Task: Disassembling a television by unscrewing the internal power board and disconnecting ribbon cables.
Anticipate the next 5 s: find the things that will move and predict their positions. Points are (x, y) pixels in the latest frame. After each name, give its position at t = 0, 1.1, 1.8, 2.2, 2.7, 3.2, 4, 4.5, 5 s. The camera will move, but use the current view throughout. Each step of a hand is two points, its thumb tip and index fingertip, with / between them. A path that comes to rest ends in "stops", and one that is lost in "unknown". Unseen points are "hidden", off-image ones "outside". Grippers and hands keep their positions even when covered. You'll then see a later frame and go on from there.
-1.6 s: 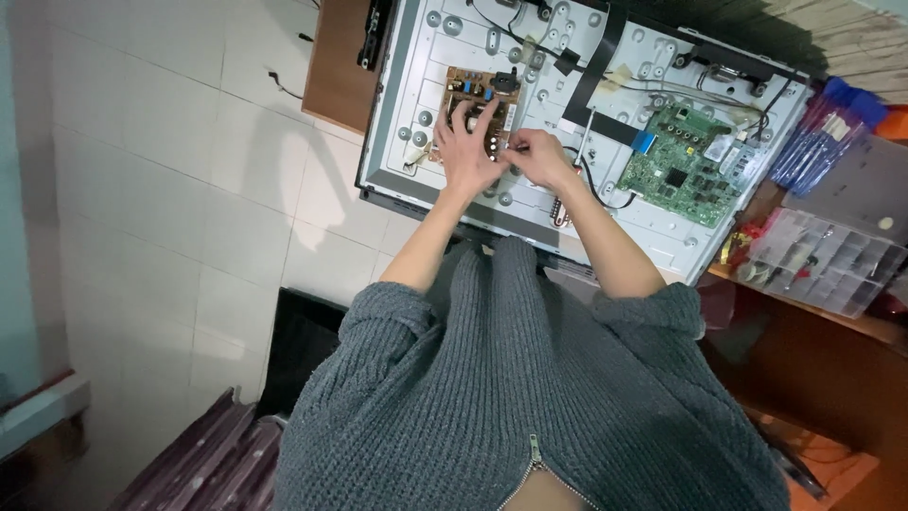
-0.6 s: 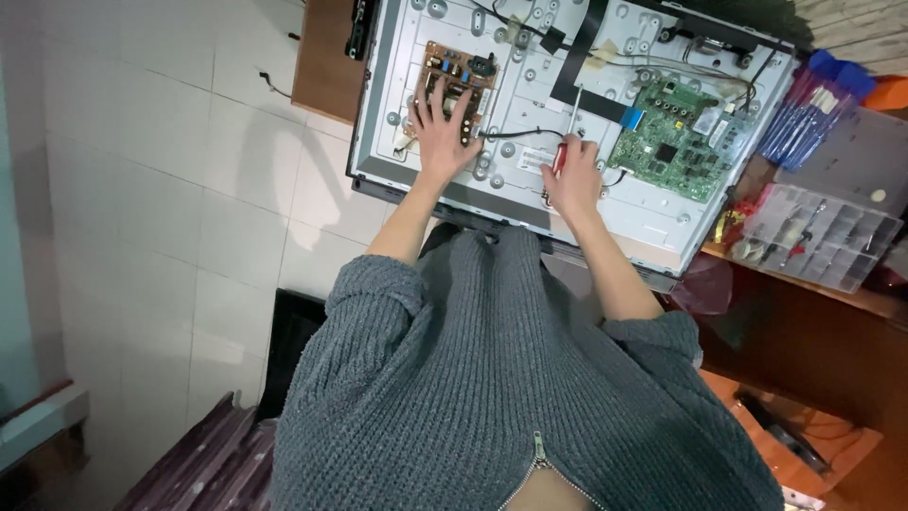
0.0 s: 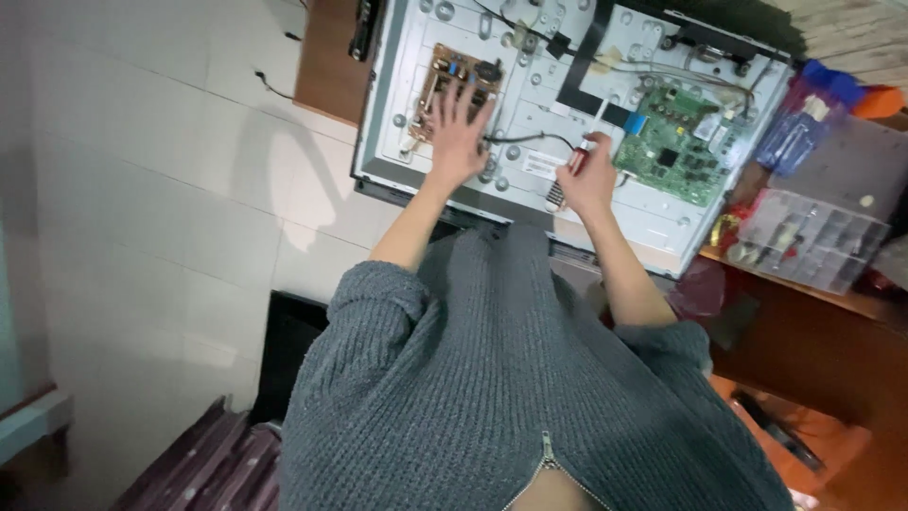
screwdriver with red and striped handle: (576, 160) outside outside outside outside outside outside outside outside
left hand: (501, 143)/(495, 93) (536, 65)/(539, 72) (535, 72)/(522, 59) (533, 70)/(523, 60) (532, 70)/(526, 59) (532, 73)/(525, 62) (534, 89)/(520, 60) (533, 84)/(518, 60) (528, 58)/(520, 19)
right hand: (568, 168)/(585, 139) (541, 87)/(552, 66) (545, 39)/(558, 32) (547, 40)/(562, 31) (548, 40)/(561, 32) (555, 39)/(567, 32) (540, 46)/(552, 40) (529, 35)/(555, 23) (531, 37)/(553, 35)

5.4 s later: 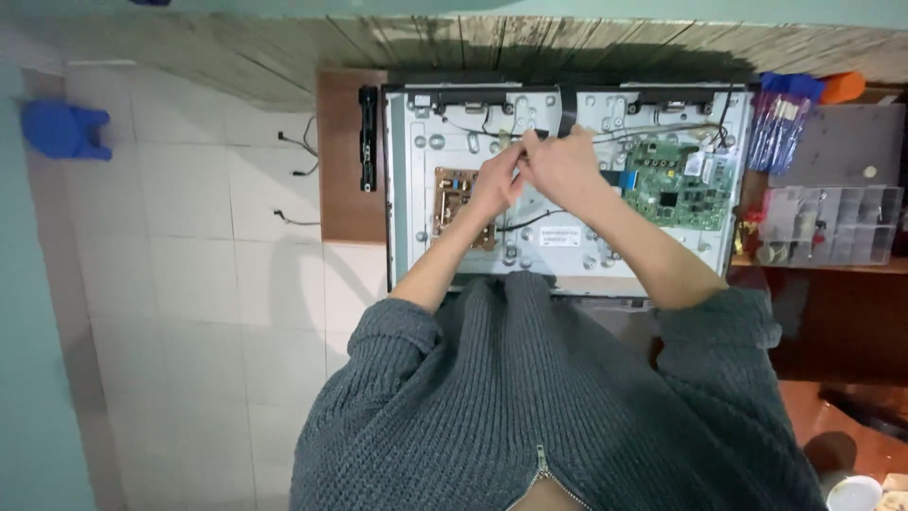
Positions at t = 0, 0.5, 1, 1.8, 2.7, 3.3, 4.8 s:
left hand: (527, 165)/(535, 141) (520, 154)/(511, 151) (528, 165)/(526, 163) (535, 154)/(530, 140) (530, 162)/(524, 157) (526, 169)/(525, 163) (523, 167)/(532, 150)
right hand: (524, 162)/(537, 152) (501, 151)/(513, 152) (524, 164)/(533, 161) (528, 155)/(527, 130) (506, 164)/(520, 149) (524, 164)/(530, 152) (518, 163)/(517, 160)

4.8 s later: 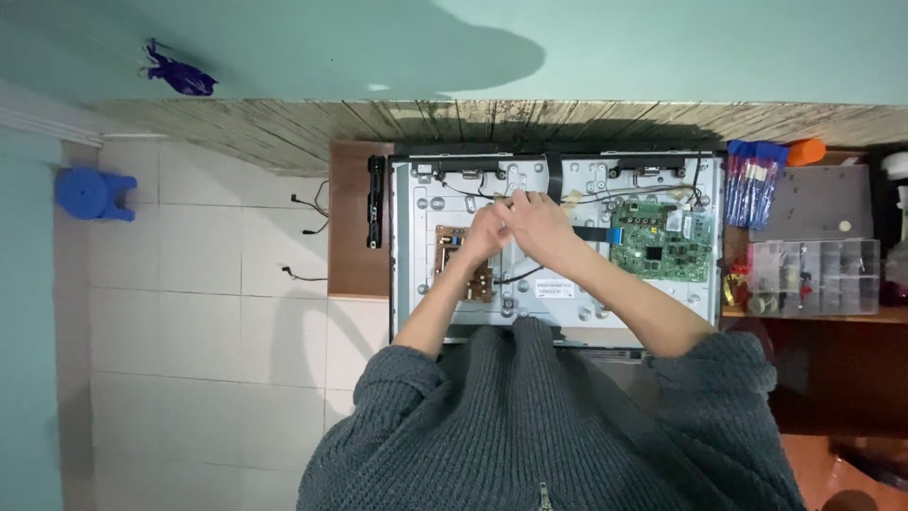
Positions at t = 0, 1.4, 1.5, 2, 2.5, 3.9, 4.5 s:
left hand: (516, 221)/(523, 206) (522, 221)/(515, 210) (517, 222)/(515, 213) (503, 218)/(501, 200) (519, 216)/(515, 198) (512, 222)/(517, 202) (508, 217)/(504, 198)
right hand: (510, 216)/(509, 214) (523, 217)/(518, 198) (526, 223)/(508, 193) (500, 215)/(504, 206) (505, 213)/(495, 196) (516, 216)/(513, 203) (508, 222)/(502, 211)

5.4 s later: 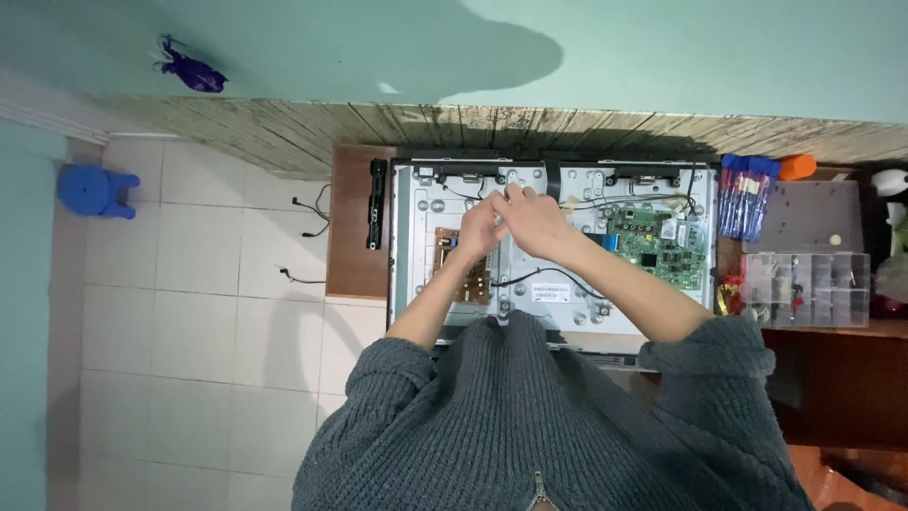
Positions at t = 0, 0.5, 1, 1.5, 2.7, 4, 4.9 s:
left hand: (513, 217)/(509, 205) (506, 217)/(510, 210) (500, 232)/(507, 215) (519, 222)/(513, 206) (505, 213)/(502, 212) (507, 213)/(507, 211) (498, 223)/(508, 207)
right hand: (511, 222)/(499, 205) (511, 215)/(506, 207) (492, 212)/(507, 209) (500, 209)/(513, 204) (504, 219)/(493, 209) (498, 208)/(498, 196) (494, 209)/(487, 186)

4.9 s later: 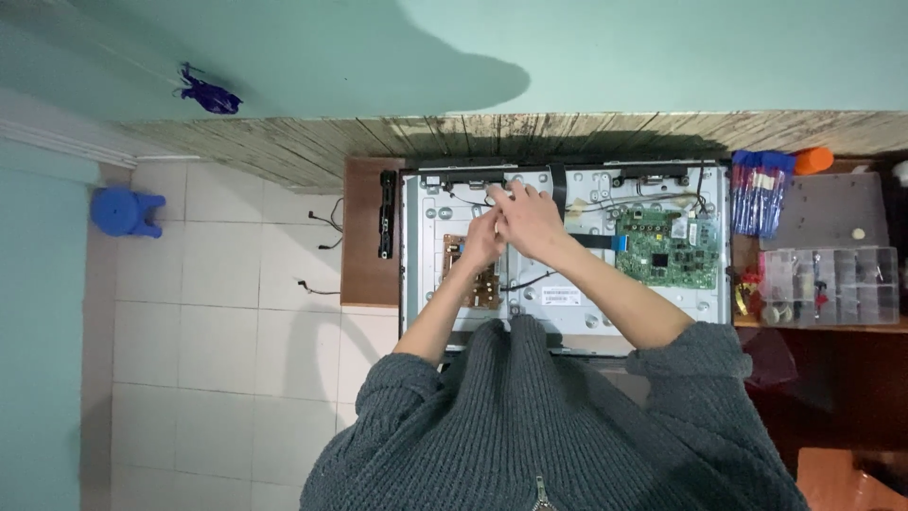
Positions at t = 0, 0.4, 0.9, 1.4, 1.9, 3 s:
right hand: (499, 216)/(492, 194) (499, 216)/(494, 183) (494, 204)/(498, 177) (483, 201)/(487, 177) (489, 201)/(497, 189) (499, 201)/(513, 200)

